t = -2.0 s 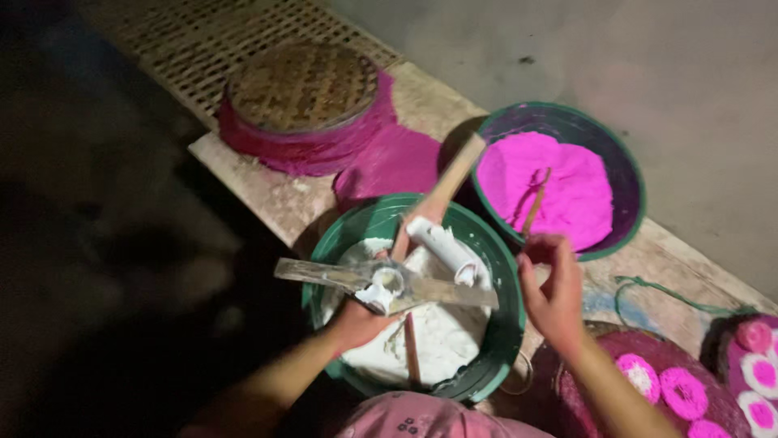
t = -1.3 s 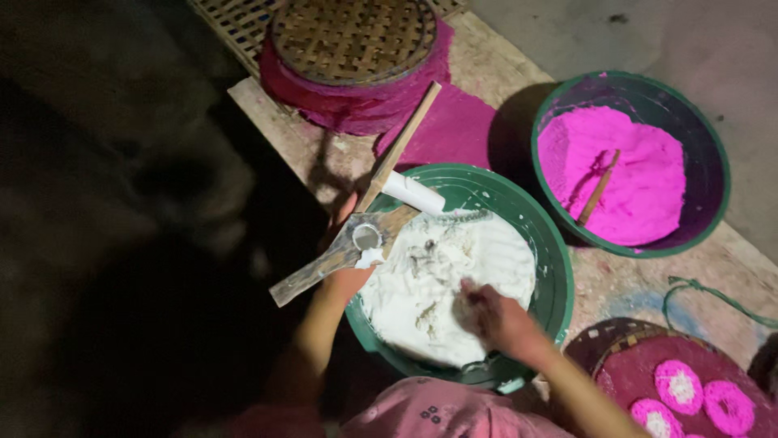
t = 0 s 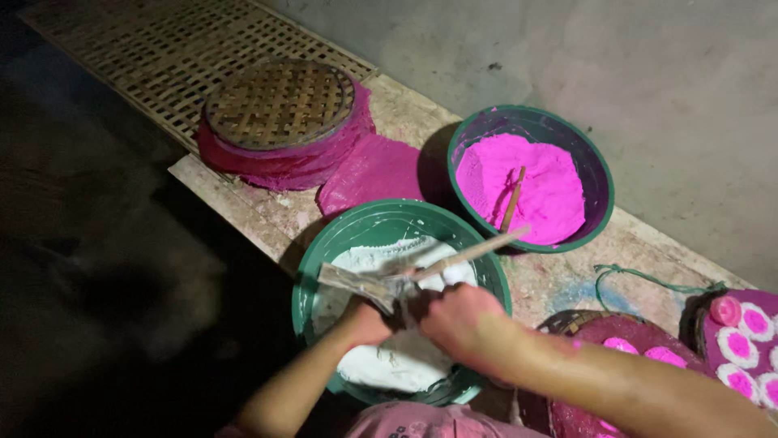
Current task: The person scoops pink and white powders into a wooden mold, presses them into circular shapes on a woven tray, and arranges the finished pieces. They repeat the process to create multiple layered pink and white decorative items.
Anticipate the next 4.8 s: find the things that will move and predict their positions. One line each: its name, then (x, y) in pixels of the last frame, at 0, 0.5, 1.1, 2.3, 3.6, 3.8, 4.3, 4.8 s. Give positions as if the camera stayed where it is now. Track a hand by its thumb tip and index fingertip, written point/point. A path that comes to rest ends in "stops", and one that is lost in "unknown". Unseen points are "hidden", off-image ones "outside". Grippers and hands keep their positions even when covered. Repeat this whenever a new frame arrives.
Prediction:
wooden dough press with white plunger: (395, 287) (373, 256) (458, 280) outside outside outside outside outside
flat wooden spatula: (411, 304) (417, 269) (368, 304) stops
lined tray of pink cakes with white centers: (620, 353) (620, 353) (620, 353) (620, 353) (620, 353) (653, 432) (602, 414) (633, 421)
left hand: (415, 313)/(413, 269) (378, 264)/(370, 236) (448, 328)/(476, 311) outside (721, 383)/(764, 416) (601, 390)/(600, 355) (530, 360)/(536, 323) (687, 373)/(747, 407)
right hand: (447, 330)/(458, 332) (432, 290)/(424, 258) (538, 277)/(512, 219) outside outside outside outside outside

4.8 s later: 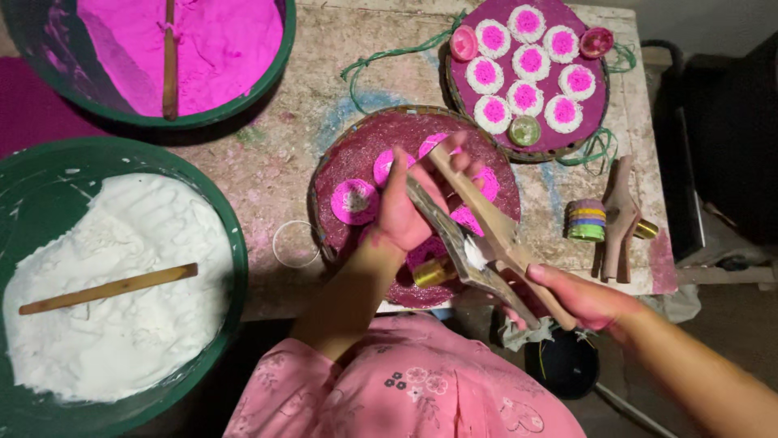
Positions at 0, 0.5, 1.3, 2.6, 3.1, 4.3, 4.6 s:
wooden dough press with white plunger: (484, 243) (465, 238) (508, 211) (501, 162) (587, 238) (504, 244) (504, 244)
lined tray of pink cakes with white centers: (413, 204) (413, 204) (413, 204) (413, 204) (413, 204) (507, 104) (570, 42)
left hand: (392, 150)/(451, 146) (391, 164)/(410, 179) (439, 125)/(453, 141) (446, 68)/(470, 87) (318, 225)/(293, 202) (413, 126)/(416, 92) (503, 38)/(501, 19)
right hand: (530, 261)/(501, 287) (498, 266)/(498, 290) (545, 229)/(547, 259) (537, 178)/(538, 207) (559, 285)/(579, 285) (615, 161)/(608, 141) (654, 96)/(652, 80)

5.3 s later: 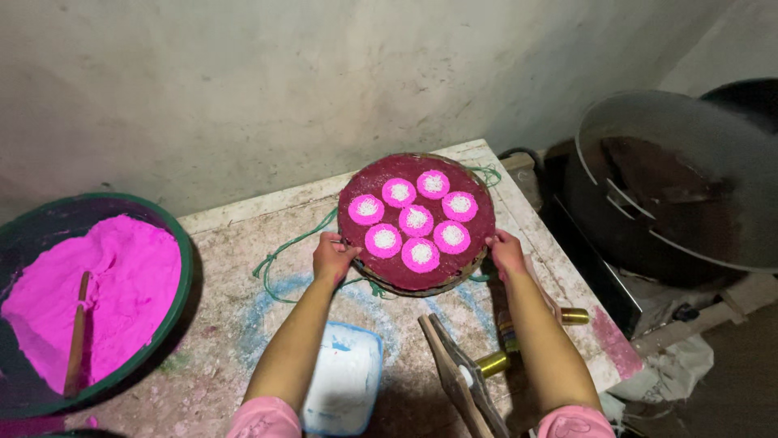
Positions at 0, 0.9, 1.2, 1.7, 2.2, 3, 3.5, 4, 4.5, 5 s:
small dark blue cup: hidden (513, 328) (516, 309) (401, 267) stops
small olive green cup: hidden (513, 328) (523, 301) (405, 258) (385, 200) (363, 172) (363, 172) (363, 172) (360, 171) hidden
small light green cup: hidden (516, 332) (530, 295) (407, 253) (388, 194) (443, 159) (468, 176) (468, 176) (468, 176) hidden
left hand: (368, 242)/(341, 229) (307, 363)/(301, 343) (296, 372)/(287, 350) (308, 360)/(297, 335) (311, 339)/(305, 320) (337, 328)/(333, 309) (310, 371)/(302, 348) outside/(238, 422) (274, 386)/(261, 375) outside
right hand: (481, 225)/(477, 215) (527, 328)/(513, 310) (534, 289)/(528, 281) (410, 253)/(409, 242) (394, 185)/(390, 178) (452, 150)/(452, 141) (436, 189)/(442, 177) (350, 186)/(371, 164) (344, 183)/(361, 158) (267, 321)/(237, 290)

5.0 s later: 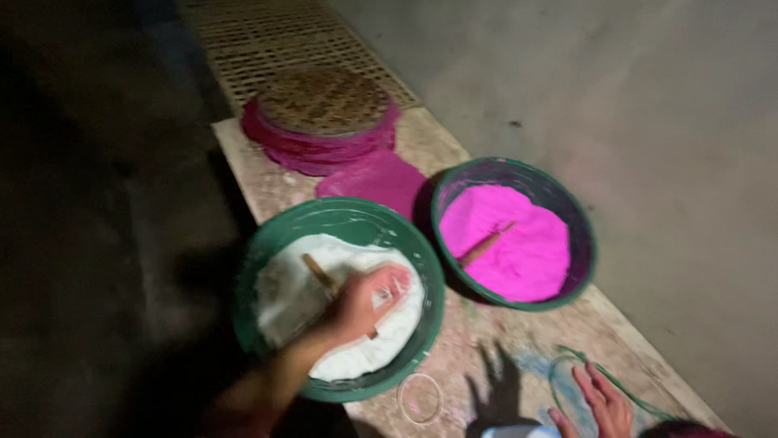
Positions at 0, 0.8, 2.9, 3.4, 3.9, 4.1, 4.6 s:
round woven bamboo tray: (322, 100) (312, 88) outside stops
round pink mesh liner: hidden hidden (338, 141) (353, 144) (343, 159) (345, 163) (381, 168)
left hand: (402, 300)/(404, 283) (311, 121)/(312, 115) (322, 139)/(324, 130) (375, 179)/(377, 164) (343, 204)/(354, 179) (359, 200)/(361, 179) (365, 184)/(361, 176)
right hand: (553, 409)/(580, 375) (466, 371)/(484, 347) unknown

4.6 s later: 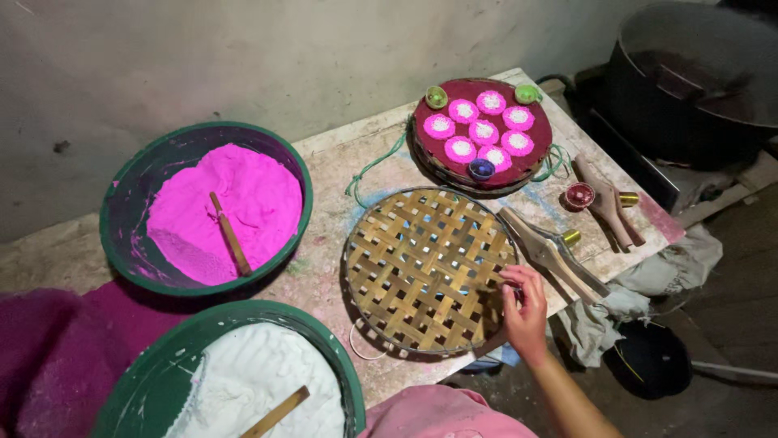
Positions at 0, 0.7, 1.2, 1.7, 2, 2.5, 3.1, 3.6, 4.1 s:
round pink mesh liner: (43, 353) (412, 276) (438, 259) (487, 170) (495, 176) (435, 266) (425, 250) stops
thin white plastic ring: (368, 339) (368, 339) (368, 339) (368, 339) (368, 339) (368, 339) (368, 339) (368, 339) (416, 317)
left hand: (65, 382)/(46, 387) (487, 276)/(466, 259) (369, 297)/(348, 286) (376, 294)/(340, 286) (406, 264)/(383, 250) (376, 294)/(359, 281) (372, 368)/(350, 344) (381, 358)/(376, 353) (427, 345)/(424, 340)
right hand: (506, 287)/(505, 276) (475, 244)/(477, 244) (498, 209)/(495, 201) (511, 139)/(515, 148) (558, 114)/(550, 89) (500, 238)/(501, 220) (574, 260)/(598, 227) (585, 234)/(601, 216) (601, 229)/(625, 214)

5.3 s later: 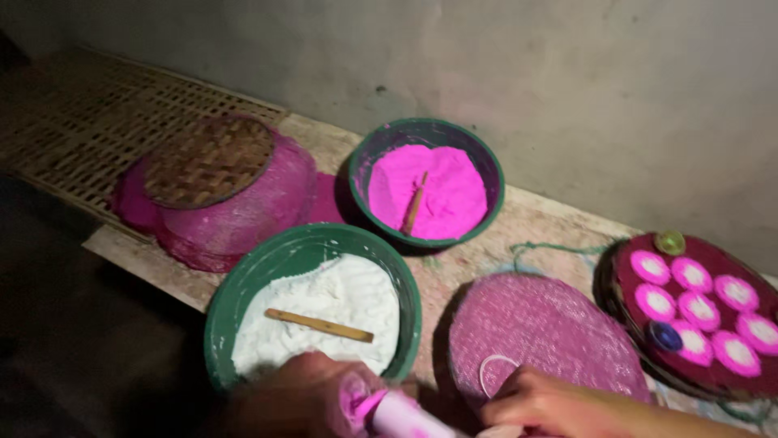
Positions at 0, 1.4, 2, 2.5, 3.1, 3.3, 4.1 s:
wooden dough press with pink-stained plunger: (395, 414) (313, 230) (251, 258) (247, 258) (241, 256) stops
left hand: (353, 404)/(365, 394) (340, 245)/(330, 228) (285, 264)/(266, 251) (282, 265)/(260, 250) (274, 261)/(257, 254) (278, 265)/(262, 256) (278, 267)/(257, 252)
right hand: outside/(526, 423) (360, 246)/(334, 229) (363, 268)/(367, 264) (344, 284)/(344, 273) (394, 211)/(393, 184) (383, 266)/(377, 258) (355, 259)/(356, 252)

